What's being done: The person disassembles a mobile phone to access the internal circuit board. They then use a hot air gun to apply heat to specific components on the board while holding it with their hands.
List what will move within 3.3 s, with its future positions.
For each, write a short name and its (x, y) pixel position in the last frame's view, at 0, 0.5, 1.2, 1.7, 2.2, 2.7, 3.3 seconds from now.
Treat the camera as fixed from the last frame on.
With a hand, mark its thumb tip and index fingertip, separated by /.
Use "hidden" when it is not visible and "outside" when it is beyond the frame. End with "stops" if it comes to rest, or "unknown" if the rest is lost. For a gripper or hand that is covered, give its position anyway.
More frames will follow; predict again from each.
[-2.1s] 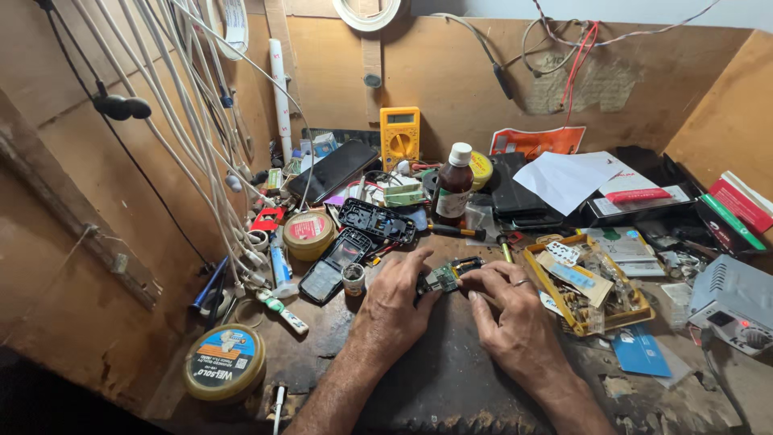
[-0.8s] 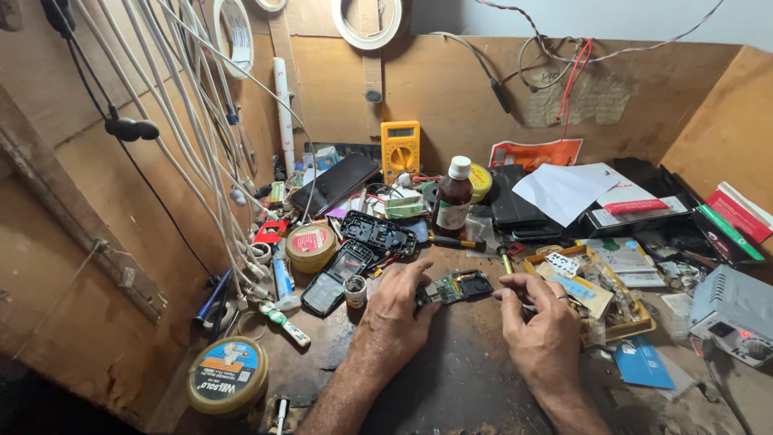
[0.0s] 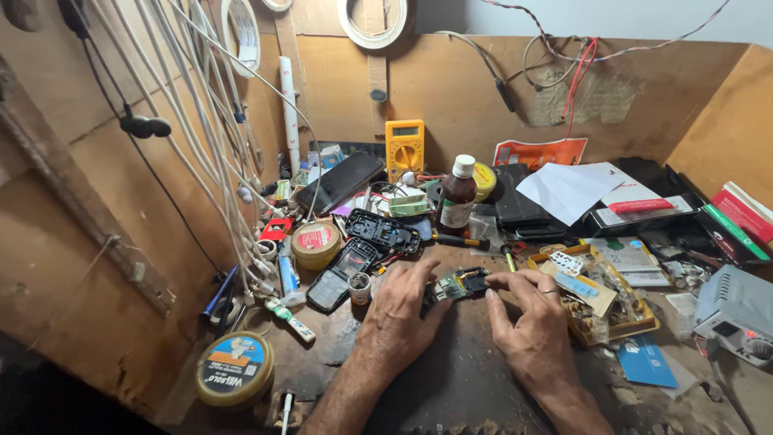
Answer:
thin metal tweezers: (512, 307) (518, 285) (480, 268) (477, 276) hidden hidden hidden
left hand: (445, 307)/(434, 261) (447, 299)/(436, 259) (443, 295)/(436, 257) (440, 272)/(430, 226) (30, 194)/(62, 147) outside outside
right hand: (491, 298)/(492, 281) (491, 288)/(501, 261) (456, 267)/(458, 243) (445, 265)/(459, 226) (207, 297)/(200, 241) outside outside

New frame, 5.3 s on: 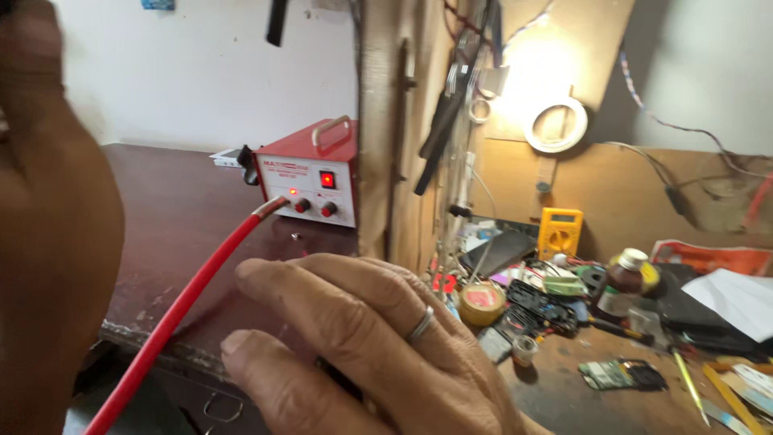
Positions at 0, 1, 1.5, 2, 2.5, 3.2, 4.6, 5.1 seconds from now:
hot air gun with red hose: (4, 121) (650, 295) (768, 257) (718, 274) (641, 273) (656, 274) (637, 260) (647, 269)
thin metal tweezers: (336, 377) hidden hidden hidden (718, 317) (714, 318) (696, 319) (701, 321)
left hand: (101, 68)/(66, 32) (569, 301)/(612, 237) outside/(755, 292) (726, 280)/(700, 239) (643, 257)/(643, 267) (676, 242)/(663, 277) (673, 234)/(667, 257) (678, 240)/(666, 266)
right hand: (250, 386)/(248, 337) (633, 330)/(680, 254) (717, 275)/(736, 244) (690, 285)/(700, 246) (709, 316)/(712, 307) (704, 317)/(711, 315) (688, 311)/(697, 312) (691, 311)/(699, 312)

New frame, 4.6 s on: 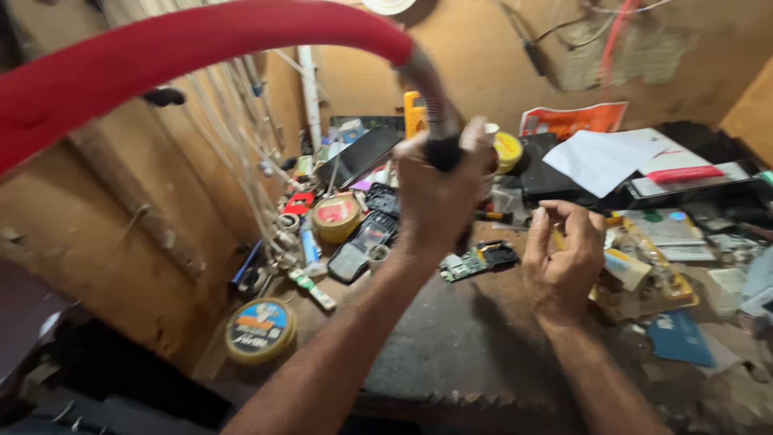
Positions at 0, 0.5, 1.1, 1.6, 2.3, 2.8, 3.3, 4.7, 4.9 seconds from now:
hot air gun with red hose: (448, 167) (463, 177) (455, 188) (456, 178) (445, 176) (456, 185) (442, 174) (451, 175) (460, 194)
left hand: (488, 125)/(488, 155) (497, 131)/(493, 167) (494, 142)/(497, 168) (492, 130)/(492, 160) (482, 132)/(488, 156) (490, 139)/(492, 174) (479, 126)/(478, 163) (489, 132)/(490, 159) (496, 150)/(501, 175)

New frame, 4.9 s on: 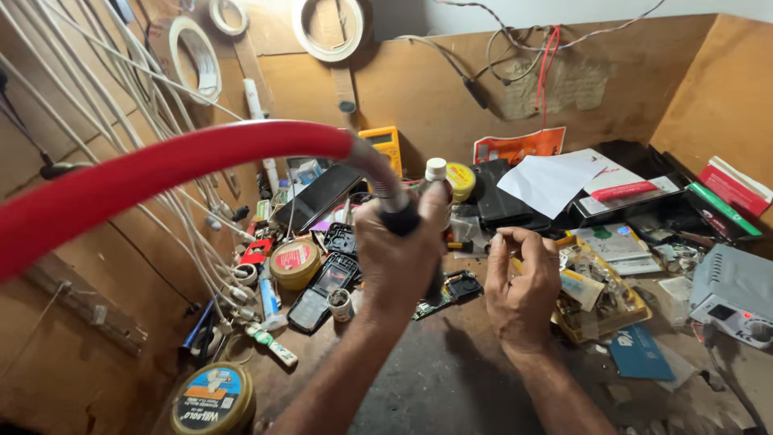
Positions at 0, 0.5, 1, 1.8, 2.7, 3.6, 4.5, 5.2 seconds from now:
hot air gun with red hose: (407, 231) (397, 210) (400, 229) (411, 219) (406, 222) (395, 221) (395, 222) (393, 208)
thin metal tweezers: (505, 243) (506, 240) (505, 240) (504, 243) (505, 242) (474, 276) (490, 265) (493, 262)
left hand: (437, 186)/(444, 209) (428, 167)/(435, 193) (435, 184)/(435, 213) (440, 173)/(443, 210) (439, 177)/(439, 210) (423, 180)/(417, 218) (427, 182)/(428, 215) (426, 168)/(429, 202)
right hand: (497, 237)/(504, 235) (499, 237)/(506, 233) (497, 237)/(504, 235) (497, 237)/(503, 235) (497, 236)/(503, 236) (468, 276)/(456, 265) (479, 249)/(468, 245) (483, 245)/(477, 239)

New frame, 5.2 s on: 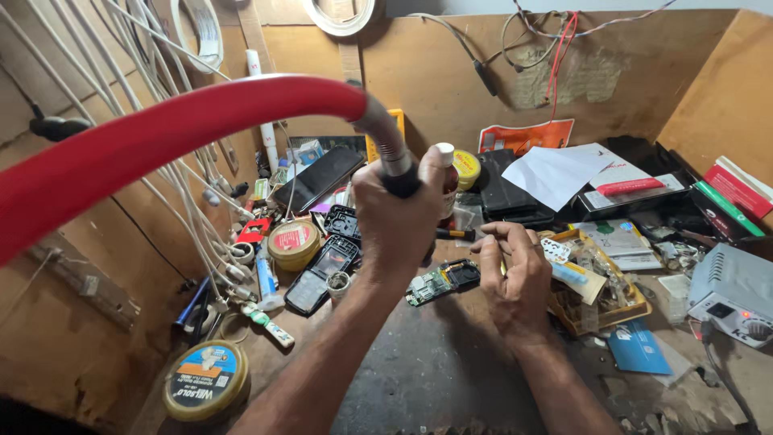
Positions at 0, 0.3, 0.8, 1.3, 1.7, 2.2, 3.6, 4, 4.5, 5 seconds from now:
hot air gun with red hose: (405, 192) (410, 194) (416, 210) (413, 206) (407, 193) (411, 203) (407, 207) (399, 197) (432, 206) (406, 191)
left hand: (441, 152)/(442, 188) (446, 154)/(443, 187) (458, 167)/(457, 202) (451, 160)/(454, 190) (443, 150)/(443, 190) (448, 161)/(451, 193) (445, 170)/(449, 189) (443, 165)/(448, 180) (468, 166)/(461, 198) (448, 152)/(447, 185)

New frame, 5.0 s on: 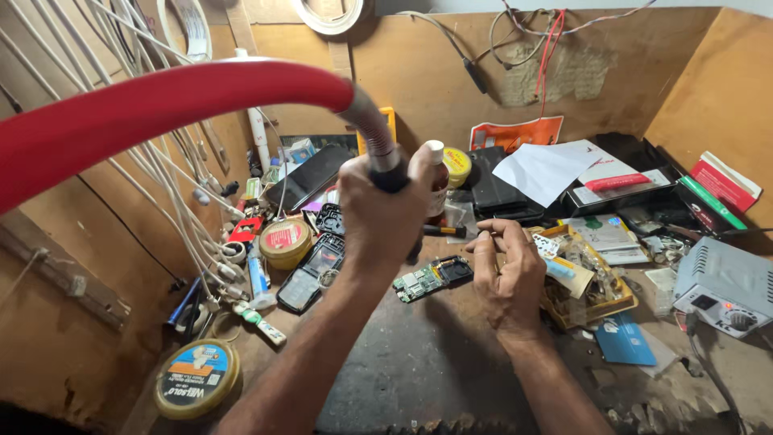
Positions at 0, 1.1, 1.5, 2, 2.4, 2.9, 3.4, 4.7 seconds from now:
hot air gun with red hose: (393, 188) (390, 198) (399, 207) (387, 192) (392, 201) (402, 194) (390, 205) (399, 203)
left hand: (433, 150)/(433, 182) (433, 157)/(430, 198) (439, 167)/(438, 198) (425, 154)/(428, 186) (433, 163)/(433, 197) (437, 153)/(426, 195) (433, 164)/(431, 199) (438, 166)/(437, 194)

